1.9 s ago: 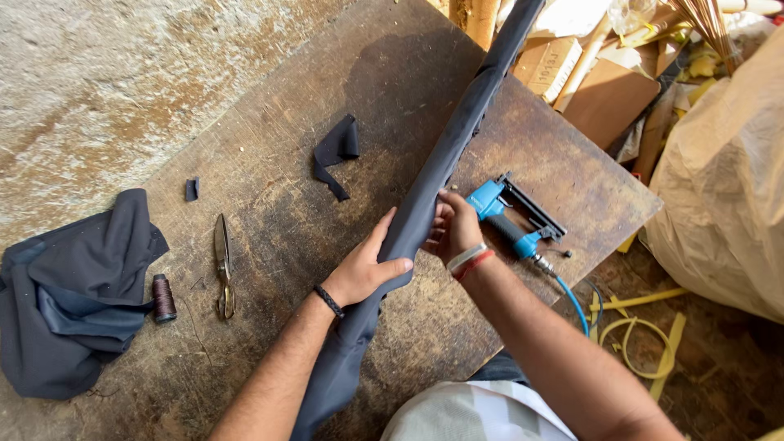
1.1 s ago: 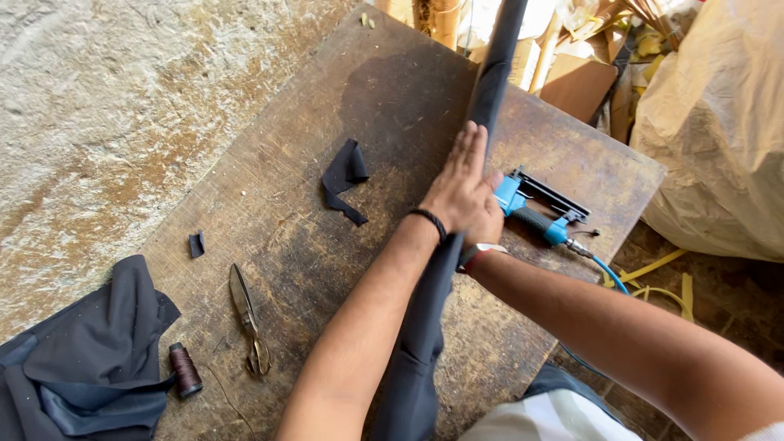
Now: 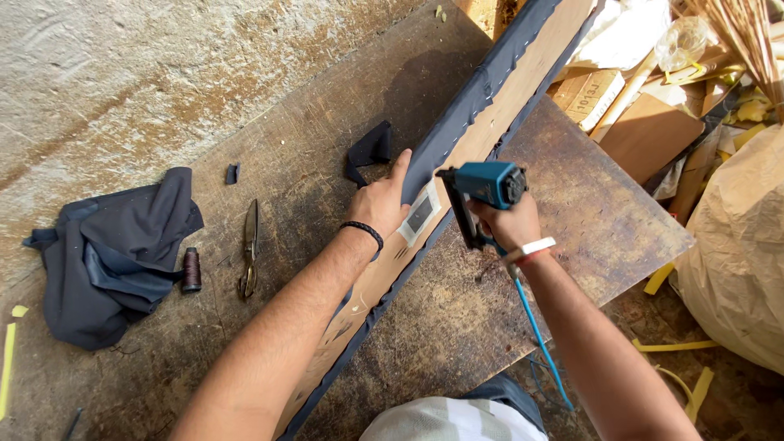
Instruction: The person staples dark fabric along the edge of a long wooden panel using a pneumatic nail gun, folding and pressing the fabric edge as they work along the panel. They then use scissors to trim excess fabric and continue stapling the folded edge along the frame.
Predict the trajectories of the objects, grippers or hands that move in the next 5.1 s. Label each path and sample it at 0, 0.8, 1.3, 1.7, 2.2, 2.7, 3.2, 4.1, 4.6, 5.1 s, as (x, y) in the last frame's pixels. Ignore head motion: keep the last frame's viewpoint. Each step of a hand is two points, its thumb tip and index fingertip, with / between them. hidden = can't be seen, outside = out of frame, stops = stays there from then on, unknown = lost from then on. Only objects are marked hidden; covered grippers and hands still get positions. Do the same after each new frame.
long wooden panel covered in dark fabric: (423, 208) (434, 193) (417, 238) (438, 249) (422, 228) (408, 229) (398, 233) (382, 252) (375, 271) (420, 213)
blue pneumatic staple gun: (481, 196) (448, 227) (498, 259) (498, 259) (498, 259) (487, 247) (448, 259) (396, 324) (404, 317) (461, 312)
left hand: (405, 210)/(402, 149) (408, 236)/(403, 156) (386, 304)/(382, 246) (423, 260)/(429, 223) (405, 260)/(404, 203) (376, 258)/(382, 197) (374, 259)/(372, 204) (338, 313)/(344, 246) (337, 315)/(338, 255) (329, 335)/(322, 294)
right hand: (473, 208)/(478, 192) (440, 246)/(452, 241) (436, 242)/(420, 264) (464, 236)/(447, 230) (433, 217)/(425, 224) (483, 251)/(501, 222) (436, 253)/(439, 234) (403, 309)/(411, 289) (417, 304)/(438, 299) (371, 274)/(407, 248)

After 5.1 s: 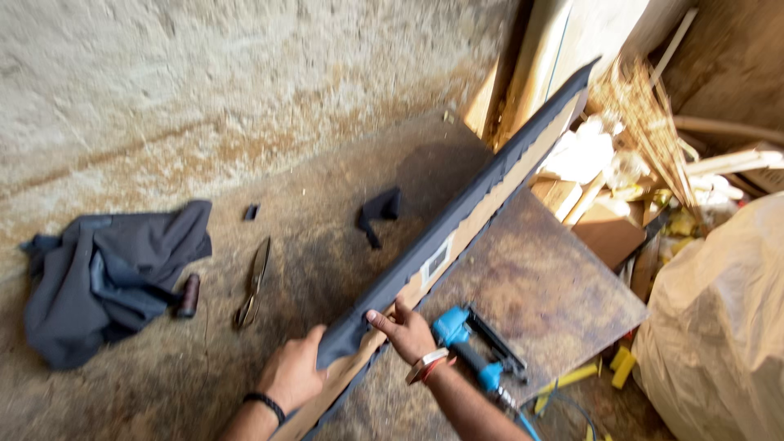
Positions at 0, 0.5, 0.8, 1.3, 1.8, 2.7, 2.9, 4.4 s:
long wooden panel covered in dark fabric: (423, 263) (452, 220) (434, 267) (434, 275) (424, 257) (409, 262) (401, 276) (394, 333)
blue pneumatic staple gun: (475, 347) (475, 347) (475, 347) (475, 347) (475, 347) (455, 259) (451, 272) (474, 327)
left hand: (325, 369)/(324, 328) (415, 276)/(407, 257) (419, 311)/(411, 272) (420, 298)/(419, 261) (410, 283)/(406, 237) (383, 290)/(383, 234) (383, 290)/(383, 235) (352, 350)/(374, 327)
right hand: (371, 315)/(403, 298) (436, 243)/(431, 256) (450, 263)/(438, 272) (458, 264)/(443, 267) (432, 244)/(424, 255) (443, 277)/(455, 275) (441, 289)/(451, 280) (430, 316)/(413, 320)

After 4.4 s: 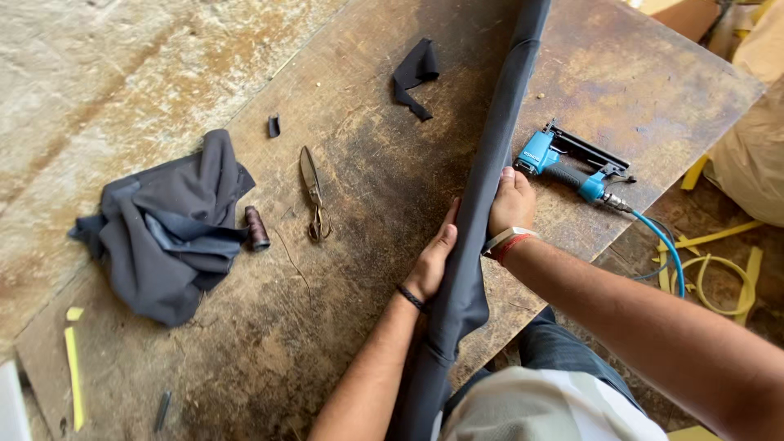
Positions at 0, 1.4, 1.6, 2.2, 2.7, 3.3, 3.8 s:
long wooden panel covered in dark fabric: (480, 196) (472, 158) (464, 155) (465, 145) (466, 157) (477, 190) (491, 225)
blue pneumatic staple gun: (566, 162) (538, 159) (538, 171) (508, 190) (553, 184) (572, 190) (572, 190)
left hand: (450, 222)/(456, 197) (438, 211)/(426, 145) (434, 212)/(421, 148) (431, 217)/(424, 147) (443, 215)/(426, 151) (469, 302)/(432, 242) (459, 279)/(457, 243)
right hand: (512, 168)/(492, 179) (533, 180)/(539, 148) (522, 190)/(519, 175) (490, 211)/(488, 196) (530, 208)/(532, 172) (481, 228)/(459, 245) (527, 210)/(507, 214)

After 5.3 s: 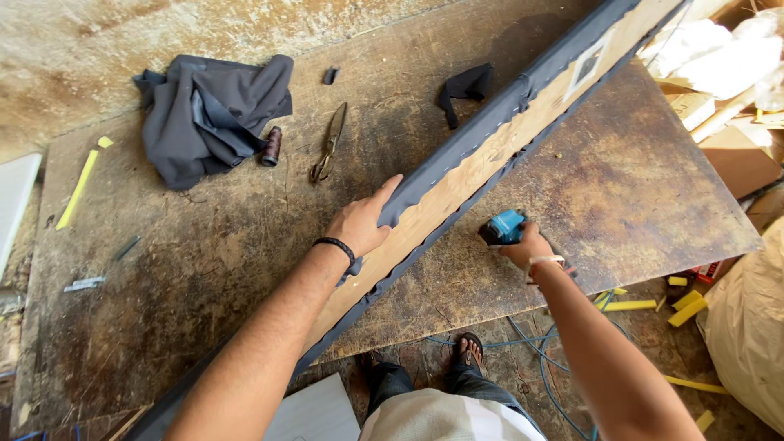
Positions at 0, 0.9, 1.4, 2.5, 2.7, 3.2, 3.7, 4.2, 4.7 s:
long wooden panel covered in dark fabric: (435, 196) (440, 192) (418, 211) (399, 231) (396, 234) (391, 229) (390, 241) (377, 251) (361, 268)
blue pneumatic staple gun: (512, 232) (427, 245) (411, 270) (393, 297) (390, 300) (426, 259) (496, 247) (462, 263) (462, 263)
left hand: (386, 231)/(398, 174) (389, 236)/(403, 170) (356, 265)/(367, 206) (336, 291)/(355, 222) (333, 291)/(354, 223) (333, 288)/(341, 230) (343, 286)/(340, 252) (350, 287)/(341, 255) (283, 356)/(250, 341)
right hand: (496, 244)/(523, 221) (421, 260)/(428, 244) (405, 286)/(411, 269) (388, 315)/(396, 298) (390, 319)/(397, 307) (424, 275)/(434, 266) (472, 252)/(478, 235) (351, 267)/(343, 242) (367, 267)/(356, 243)

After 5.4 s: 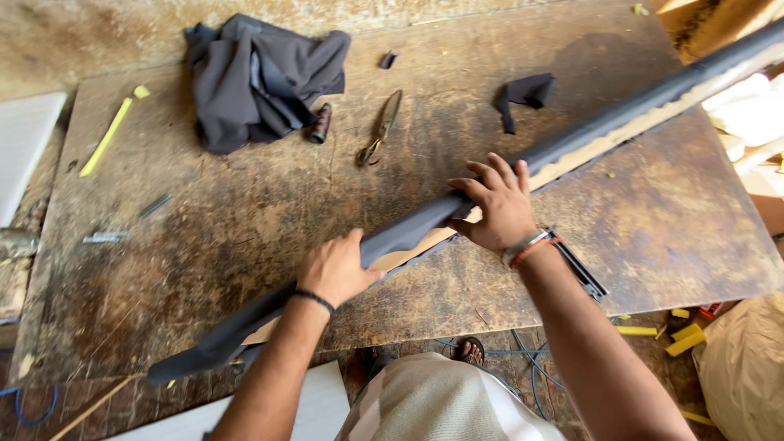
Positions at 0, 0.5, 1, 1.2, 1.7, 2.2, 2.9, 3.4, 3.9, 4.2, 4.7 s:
long wooden panel covered in dark fabric: (453, 214) (465, 203) (450, 208) (444, 213) (406, 229) (425, 214) (455, 230) (467, 253) (468, 272) (462, 248) (464, 238)
blue pneumatic staple gun: (570, 263) (570, 263) (570, 263) (570, 263) (570, 263) (570, 263) (570, 263) (570, 263) (570, 263) (570, 263) (554, 269)
left hand: (381, 273)/(357, 243) (401, 241)/(380, 213) (390, 239)/(369, 212) (362, 250)/(341, 222) (325, 275)/(290, 246) (362, 268)/(346, 226) (392, 284)/(404, 227) (402, 276)/(431, 254) (514, 298)/(535, 237) (451, 264)/(451, 221) (419, 265)/(445, 206)
right hand: (451, 227)/(453, 182) (444, 223)/(441, 171) (454, 224)/(441, 169) (454, 217)/(444, 164) (444, 203)/(445, 169) (406, 230)/(407, 193) (436, 269)/(430, 251) (495, 262)/(478, 259) (503, 287)/(485, 264) (476, 256)/(461, 256) (519, 280)/(552, 252)

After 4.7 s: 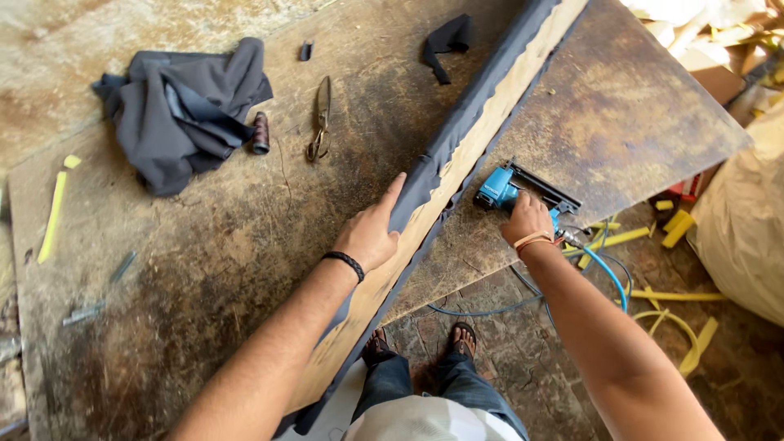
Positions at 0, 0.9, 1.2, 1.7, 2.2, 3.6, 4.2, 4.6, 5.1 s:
long wooden panel covered in dark fabric: (429, 196) (438, 172) (435, 184) (446, 169) (431, 215) (422, 210) (423, 184) stops
blue pneumatic staple gun: (521, 196) (473, 227) (455, 242) (521, 204) (521, 217) (521, 217) (519, 209) (470, 242) (426, 266)
left hand: (395, 236)/(401, 171) (388, 235)/(395, 171) (381, 240)/(396, 172) (397, 243)/(398, 178) (421, 245)/(417, 201) (388, 261)/(384, 217) (360, 265)/(364, 201) (356, 266)/(360, 203) (356, 267)/(367, 203)
right hand: (499, 222)/(521, 185) (453, 235)/(458, 212) (437, 252)/(444, 227) (491, 214)/(504, 189) (428, 248)/(405, 265) (419, 243)/(410, 248) (507, 227)/(518, 180) (464, 250)/(475, 237) (423, 272)/(425, 246)

